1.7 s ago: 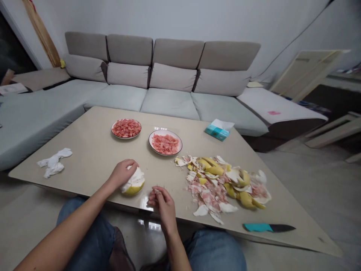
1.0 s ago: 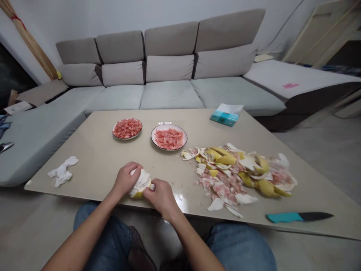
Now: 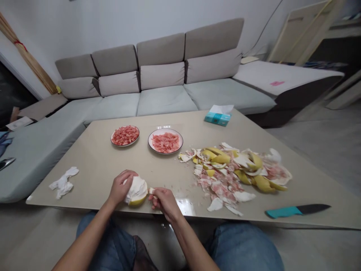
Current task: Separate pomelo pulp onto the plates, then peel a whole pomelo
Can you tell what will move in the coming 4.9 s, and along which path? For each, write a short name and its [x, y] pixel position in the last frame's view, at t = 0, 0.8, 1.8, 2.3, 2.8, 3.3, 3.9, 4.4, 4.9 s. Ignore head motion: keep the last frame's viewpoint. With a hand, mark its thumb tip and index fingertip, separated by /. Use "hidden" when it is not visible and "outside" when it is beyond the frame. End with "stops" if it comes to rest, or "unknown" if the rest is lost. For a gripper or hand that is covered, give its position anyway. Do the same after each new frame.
partly peeled pomelo: [136, 191] [129, 192] [128, 193] [126, 192] [124, 193] [131, 193] [132, 193] [130, 191] [128, 192]
small yellow peel scrap: hidden hidden [136, 206] [136, 206] [150, 197] hidden hidden hidden hidden
left hand: [132, 175]/[137, 177] [127, 189]/[131, 181] [128, 188]/[129, 181] [125, 188]/[126, 181] [124, 190]/[121, 178] [134, 199]/[134, 183] [133, 197]/[136, 181] [130, 194]/[132, 179] [127, 194]/[129, 179]
right hand: [154, 189]/[151, 195] [134, 197]/[135, 188] [138, 185]/[137, 188] [197, 158]/[196, 152] [154, 197]/[153, 198] [159, 194]/[153, 199] [140, 195]/[140, 192] [144, 189]/[138, 183] unknown

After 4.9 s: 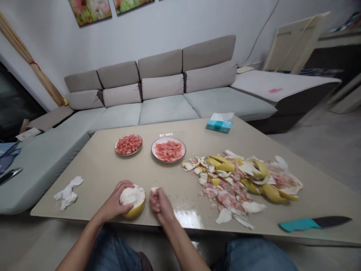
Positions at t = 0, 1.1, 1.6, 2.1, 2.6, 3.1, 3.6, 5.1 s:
partly peeled pomelo: [133, 202] [134, 201] [133, 201] [131, 202] [131, 201] [134, 201] [137, 197] [147, 196]
left hand: [132, 204]/[134, 189] [134, 200]/[136, 187] [131, 204]/[134, 190] [131, 204]/[134, 189] [129, 201]/[131, 189] [130, 198]/[133, 186] [136, 192]/[134, 184] [147, 189]/[147, 184]

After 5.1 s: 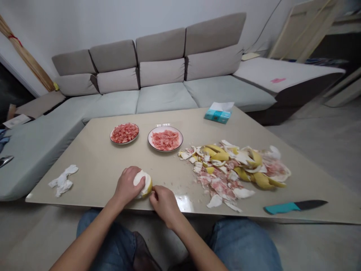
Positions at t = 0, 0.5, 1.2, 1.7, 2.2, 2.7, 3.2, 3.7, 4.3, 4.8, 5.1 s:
partly peeled pomelo: [142, 184] [140, 184] [141, 184] [144, 184] [144, 185] [144, 184] [135, 184] [137, 184] [137, 185] stops
left hand: [143, 177]/[143, 172] [141, 176]/[140, 172] [140, 176]/[140, 172] [143, 177]/[144, 173] [140, 174]/[143, 172] [146, 179]/[145, 172] [134, 178]/[136, 171] [136, 178]/[138, 173] [135, 178]/[137, 173] stops
right hand: [155, 193]/[151, 196] [214, 167]/[206, 160] [152, 188]/[155, 192] [148, 188]/[150, 191] [155, 189]/[153, 192] [154, 186]/[157, 195] [212, 153]/[210, 152] [140, 191]/[145, 188] [145, 187]/[146, 191] [196, 158]/[192, 156] [141, 191]/[142, 182]

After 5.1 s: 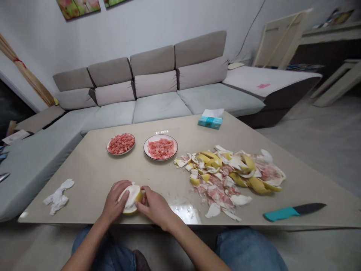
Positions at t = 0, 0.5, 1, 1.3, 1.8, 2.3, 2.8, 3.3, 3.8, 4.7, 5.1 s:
left hand: [128, 191]/[132, 186] [133, 193]/[135, 186] [132, 194]/[133, 187] [129, 197]/[130, 189] [127, 193]/[129, 186] [130, 193]/[131, 186] [129, 191]/[131, 185] [128, 190]/[130, 185] [127, 193]/[131, 184] [131, 205]/[133, 190] [133, 204]/[134, 189]
right hand: [136, 204]/[138, 193] [140, 199]/[141, 197] [141, 199]/[140, 195] [177, 169]/[174, 167] [150, 190]/[150, 184] [139, 203]/[138, 194] [140, 199]/[140, 193] [148, 183]/[147, 185] [196, 164]/[194, 162] [138, 203]/[139, 199] [143, 198]/[140, 195]

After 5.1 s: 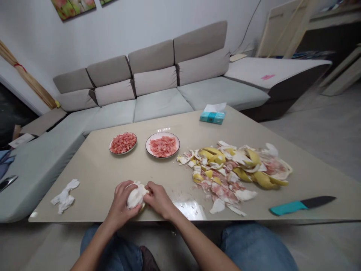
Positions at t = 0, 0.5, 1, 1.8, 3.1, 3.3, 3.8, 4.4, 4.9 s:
partly peeled pomelo: [136, 196] [135, 197] [133, 199] [133, 200] [128, 196] stops
left hand: [138, 202]/[138, 188] [137, 204]/[136, 189] [134, 206]/[133, 191] [132, 207]/[132, 188] [130, 202]/[129, 189] [129, 203]/[129, 188] [130, 203]/[129, 189] [131, 204]/[131, 188] [132, 200]/[129, 184]
right hand: [147, 196]/[145, 193] [145, 196]/[143, 194] [169, 167]/[171, 170] [141, 205]/[138, 191] [139, 198]/[137, 191] [140, 196]/[137, 191] [140, 194]/[137, 189] [141, 192]/[140, 192] [140, 190]/[139, 195]

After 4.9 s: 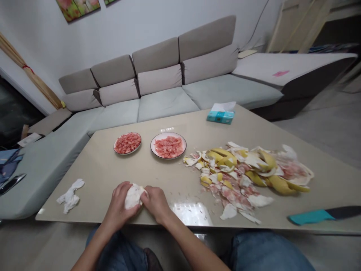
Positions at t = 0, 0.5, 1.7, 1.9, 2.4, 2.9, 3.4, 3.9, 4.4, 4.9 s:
left hand: [136, 203]/[134, 186] [134, 202]/[131, 187] [135, 211]/[139, 183] [142, 195]/[142, 180] [142, 189]/[142, 181] stops
right hand: [145, 193]/[144, 197] [198, 161]/[193, 154] [180, 201]/[171, 195] [159, 208]/[157, 206] [141, 205]/[148, 205] [147, 206]/[148, 204] [148, 202]/[149, 205] [146, 202]/[149, 202] [151, 200]/[150, 205] [148, 203]/[148, 201]

